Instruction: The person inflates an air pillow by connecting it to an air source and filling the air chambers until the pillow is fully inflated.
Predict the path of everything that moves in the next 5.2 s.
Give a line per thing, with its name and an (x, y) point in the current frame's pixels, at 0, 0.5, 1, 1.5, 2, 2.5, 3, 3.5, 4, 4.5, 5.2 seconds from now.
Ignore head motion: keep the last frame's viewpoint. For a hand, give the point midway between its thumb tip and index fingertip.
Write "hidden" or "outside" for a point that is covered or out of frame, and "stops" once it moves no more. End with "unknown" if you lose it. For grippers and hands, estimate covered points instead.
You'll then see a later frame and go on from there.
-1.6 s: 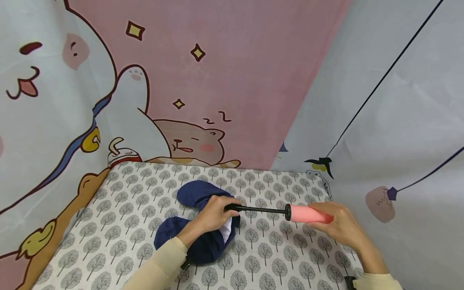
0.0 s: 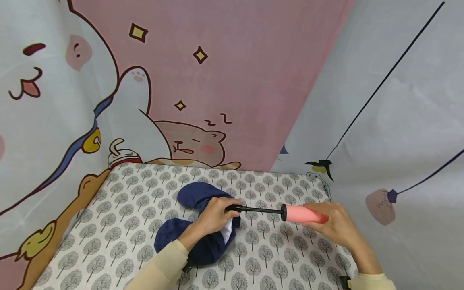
pink and black hand air pump: (294, 213) (270, 212) (271, 214) (299, 213) (271, 210) (265, 211) (292, 212) (276, 212) (265, 212) (283, 213) (272, 212)
right hand: (308, 218) (284, 216) (285, 218) (311, 217) (286, 214) (280, 214) (307, 215) (291, 214) (279, 216) (298, 217) (286, 216)

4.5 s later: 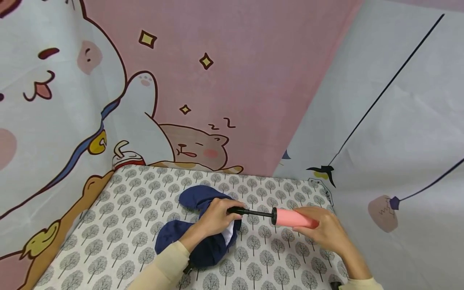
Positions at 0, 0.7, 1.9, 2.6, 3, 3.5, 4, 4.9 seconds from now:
pink and black hand air pump: (285, 217) (274, 216) (296, 219) (265, 218) (274, 219) (297, 220) (269, 217) (301, 219)
right hand: (299, 221) (287, 220) (309, 223) (279, 222) (287, 223) (310, 225) (282, 222) (315, 224)

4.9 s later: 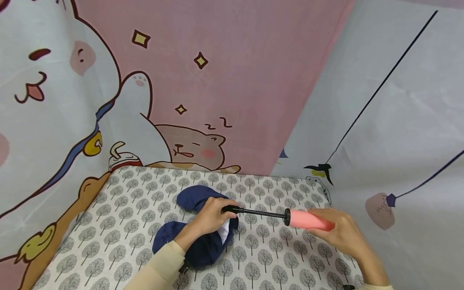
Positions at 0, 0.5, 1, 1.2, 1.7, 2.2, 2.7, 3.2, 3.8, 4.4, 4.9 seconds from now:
pink and black hand air pump: (299, 218) (265, 218) (272, 218) (282, 221) (278, 220) (264, 219) (284, 222) (283, 224) (261, 222) (287, 222) (272, 221)
left hand: (245, 211) (249, 215) stops
right hand: (312, 223) (279, 221) (286, 223) (297, 224) (293, 224) (278, 223) (300, 226) (297, 228) (276, 226) (301, 226) (288, 224)

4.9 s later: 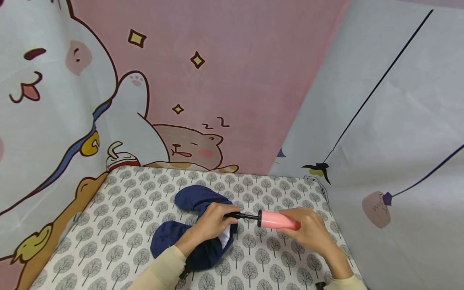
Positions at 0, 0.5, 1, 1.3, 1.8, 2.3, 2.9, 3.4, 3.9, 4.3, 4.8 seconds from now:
pink and black hand air pump: (270, 220) (257, 218) (277, 218) (287, 217) (260, 217) (262, 217) (284, 216) (267, 214) (262, 217) (281, 218) (271, 220)
right hand: (285, 223) (270, 222) (291, 221) (300, 221) (274, 221) (276, 220) (298, 219) (280, 217) (275, 220) (296, 222) (284, 223)

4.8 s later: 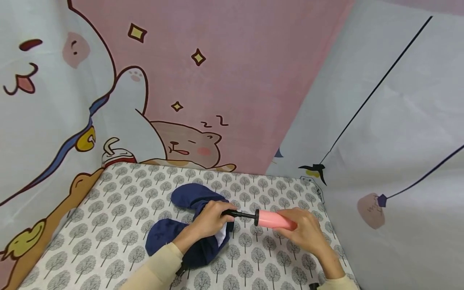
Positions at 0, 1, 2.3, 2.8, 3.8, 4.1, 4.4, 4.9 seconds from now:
pink and black hand air pump: (268, 219) (270, 217) (256, 217) (275, 219) (253, 216) (258, 217) (270, 217) (267, 217)
right hand: (281, 223) (284, 222) (269, 221) (289, 224) (266, 219) (273, 221) (285, 221) (283, 221)

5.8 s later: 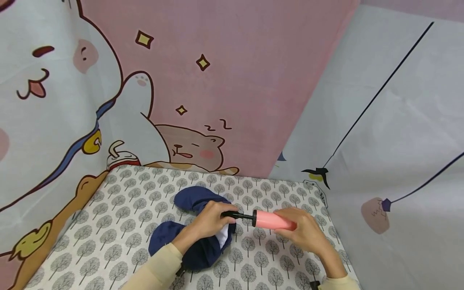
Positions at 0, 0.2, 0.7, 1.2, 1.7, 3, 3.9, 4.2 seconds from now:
pink and black hand air pump: (265, 220) (271, 221) (285, 222) (255, 218) (262, 217) (258, 217) (288, 220) (277, 221)
right hand: (279, 224) (286, 225) (298, 225) (268, 223) (276, 221) (272, 221) (302, 224) (292, 225)

